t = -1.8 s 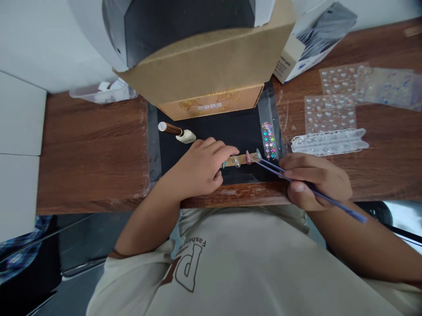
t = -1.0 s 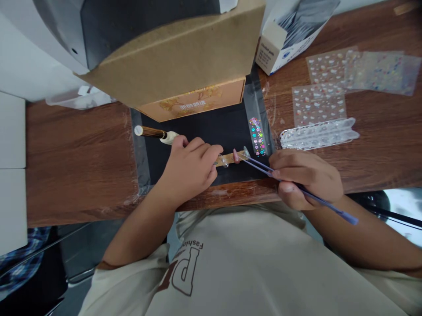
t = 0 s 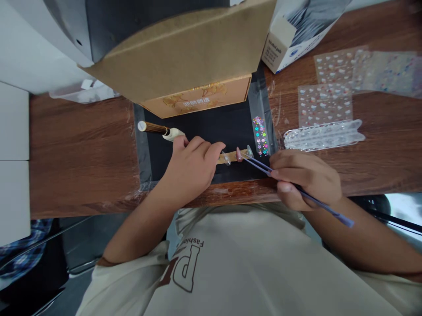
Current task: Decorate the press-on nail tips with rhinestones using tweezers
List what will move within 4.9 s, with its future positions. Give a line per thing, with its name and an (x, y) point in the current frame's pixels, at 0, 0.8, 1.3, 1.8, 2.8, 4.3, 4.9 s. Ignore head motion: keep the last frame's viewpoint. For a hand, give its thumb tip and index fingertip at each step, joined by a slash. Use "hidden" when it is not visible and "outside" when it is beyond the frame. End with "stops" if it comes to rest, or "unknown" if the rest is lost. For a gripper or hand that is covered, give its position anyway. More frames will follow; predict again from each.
purple tweezers: hidden (301, 191) (307, 199) (371, 193) (375, 177) (355, 172) (357, 172)
left hand: (213, 159)/(221, 148) (212, 164)/(220, 145) (214, 162)/(222, 145) (213, 159)/(219, 144) (216, 163)/(226, 142) (217, 160)/(222, 141) (216, 160)/(221, 140)

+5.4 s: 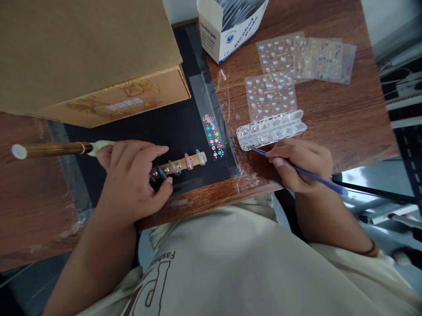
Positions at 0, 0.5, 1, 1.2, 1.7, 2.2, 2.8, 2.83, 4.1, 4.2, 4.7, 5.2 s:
purple tweezers: (299, 169) (300, 169) (297, 169) (296, 169) (296, 169) (295, 169) (295, 169) (295, 169) (242, 234) (233, 237) (205, 224) (209, 218)
left hand: (168, 176)/(168, 152) (168, 174)/(167, 151) (169, 175)/(167, 152) (168, 175)/(166, 151) (168, 175)/(166, 152) (168, 175)/(166, 151) (167, 175)/(167, 151) (167, 175)/(167, 152) (164, 195)/(160, 168) (155, 200)/(149, 172) (155, 193)/(154, 168) (171, 191)/(166, 163)
right hand: (273, 161)/(265, 162) (273, 161)/(268, 165) (270, 162)/(266, 165) (269, 162)/(265, 166) (270, 161)/(265, 166) (268, 163)/(265, 166) (270, 162)/(264, 166) (270, 162)/(264, 166) (227, 226)/(218, 231) (220, 233)/(212, 236) (184, 214)/(187, 218) (188, 213)/(189, 216)

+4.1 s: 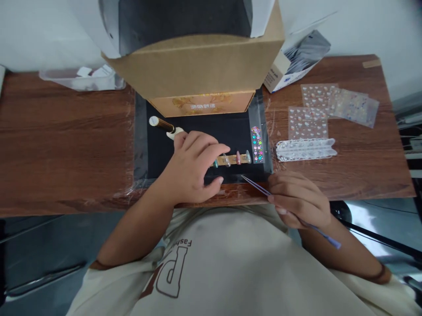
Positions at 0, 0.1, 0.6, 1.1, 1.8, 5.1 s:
purple tweezers: (291, 211) (286, 210) (271, 192) (270, 191) (260, 194) (276, 176)
left hand: (218, 175)/(226, 152) (213, 176)/(221, 152) (207, 174)/(211, 153) (215, 176)/(217, 153) (214, 176)/(217, 155) (211, 170)/(214, 171)
right hand: (276, 205)/(268, 208) (273, 207)/(265, 209) (248, 186)/(247, 191) (249, 186)/(246, 191) (238, 187)/(239, 192) (258, 169)/(257, 177)

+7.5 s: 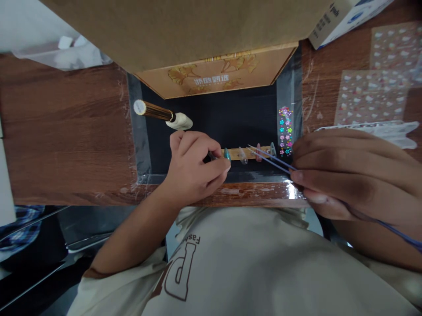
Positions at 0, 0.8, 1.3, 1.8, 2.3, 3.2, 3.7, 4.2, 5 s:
purple tweezers: (335, 197) (340, 200) (348, 204) (350, 205) (344, 203) (357, 207) (357, 206) (380, 180) (410, 147)
left hand: (223, 165)/(226, 168) (219, 169)/(225, 169) (224, 161)/(230, 145) (224, 160)/(230, 148) (224, 159)/(228, 149) (211, 159)/(209, 155) (206, 163)/(212, 150) (210, 155)/(210, 155) (207, 154)/(208, 154)
right hand: (299, 185)/(291, 189) (297, 183)/(297, 197) (298, 187)/(295, 196) (301, 189)/(297, 195) (297, 188)/(293, 193) (302, 188)/(298, 194) (302, 190)/(298, 192) unknown

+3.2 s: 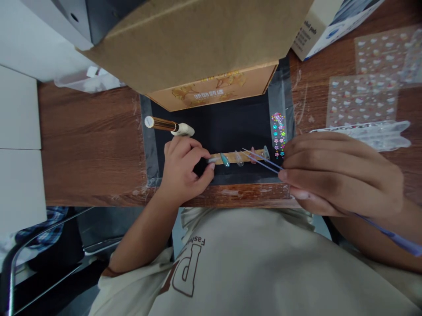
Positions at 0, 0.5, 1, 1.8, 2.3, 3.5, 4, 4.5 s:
purple tweezers: (330, 200) (330, 199) (355, 177) (388, 146) (384, 148) (382, 150) (413, 143) hidden
left hand: (211, 163)/(209, 159) (207, 166)/(212, 155) (211, 159)/(211, 159) (208, 158)/(209, 158) (208, 159)/(209, 157) (210, 158)/(209, 158) (210, 159)/(210, 158) (204, 183)/(196, 173)

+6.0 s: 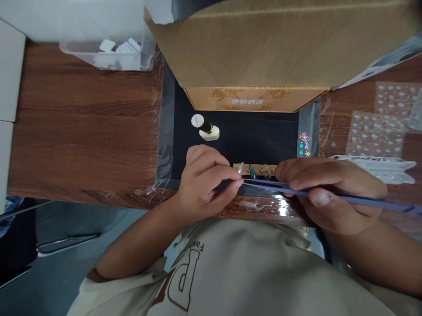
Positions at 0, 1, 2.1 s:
purple tweezers: (333, 196) (323, 224) (317, 236)
left hand: (239, 178)/(239, 180) (238, 184)/(239, 189) (243, 186)/(238, 188)
right hand: (309, 198)/(293, 189) (305, 232)/(293, 229) (285, 224)/(278, 229)

